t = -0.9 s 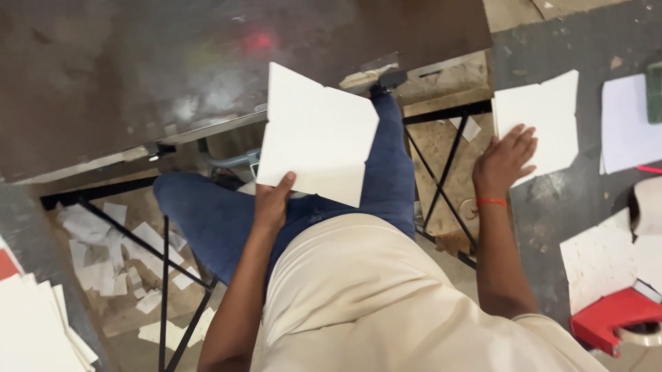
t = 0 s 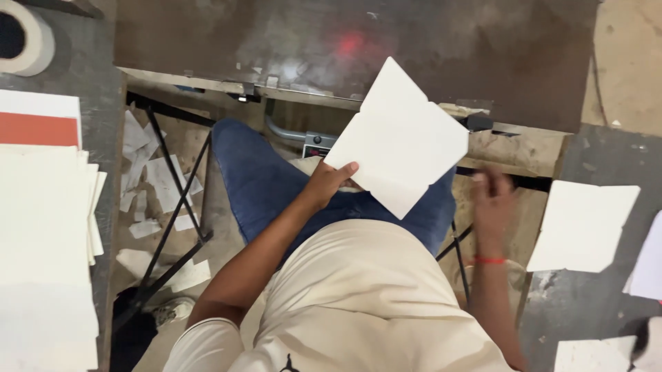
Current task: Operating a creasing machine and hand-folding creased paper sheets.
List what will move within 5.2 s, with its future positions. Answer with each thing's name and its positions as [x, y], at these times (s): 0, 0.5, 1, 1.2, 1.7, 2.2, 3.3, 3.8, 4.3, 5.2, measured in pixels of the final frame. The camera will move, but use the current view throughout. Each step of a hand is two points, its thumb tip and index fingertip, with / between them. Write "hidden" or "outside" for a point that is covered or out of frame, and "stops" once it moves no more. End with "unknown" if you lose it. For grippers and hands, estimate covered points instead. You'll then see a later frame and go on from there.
white notched paper sheet: [398, 137] [402, 136] [313, 124] [301, 129] [362, 79] hidden [461, 155] [581, 228] [594, 232] [586, 246]
small orange-tipped tool: hidden hidden [298, 184] [300, 175] [302, 172] [305, 177] [309, 163] [344, 169] [350, 168] [337, 175]
left hand: [356, 165]/[360, 159] [357, 156]/[359, 147] [292, 175]/[297, 170] [293, 167]/[299, 166] [297, 165]/[305, 158] [304, 174]/[309, 166] [299, 155]/[310, 157] [342, 166]/[345, 166] [352, 169]/[354, 167] [345, 178]/[345, 173]
right hand: [480, 178]/[485, 169] [407, 179]/[407, 180] [365, 149]/[361, 148] [348, 144]/[337, 137] [385, 61]/[382, 55] unknown

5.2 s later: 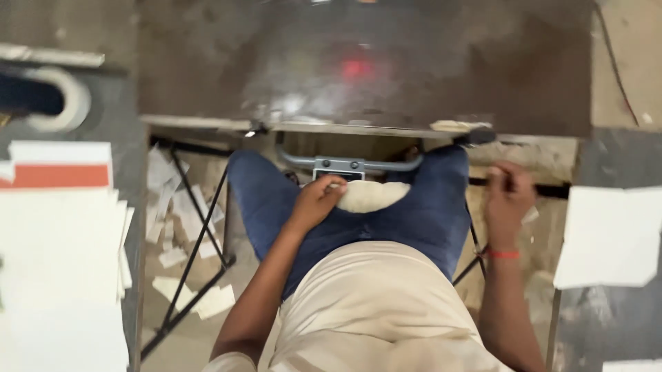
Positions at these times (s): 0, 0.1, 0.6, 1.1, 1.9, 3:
white notched paper sheet: [612, 237] [612, 237] [612, 237] [612, 237] [621, 227] outside
small orange-tipped tool: [335, 186] [336, 188] [333, 178] [348, 187] [355, 188] [341, 91]
left hand: [342, 188]/[343, 183] [343, 191]/[343, 186] [334, 183]/[338, 178] [350, 193]/[353, 186] [354, 192]/[359, 185] [339, 93]/[345, 92]
right hand: [499, 172]/[499, 170] [438, 150]/[439, 146] [548, 123]/[556, 116] [545, 223]/[601, 224] [545, 249]/[597, 245] [645, 291]/[658, 271]

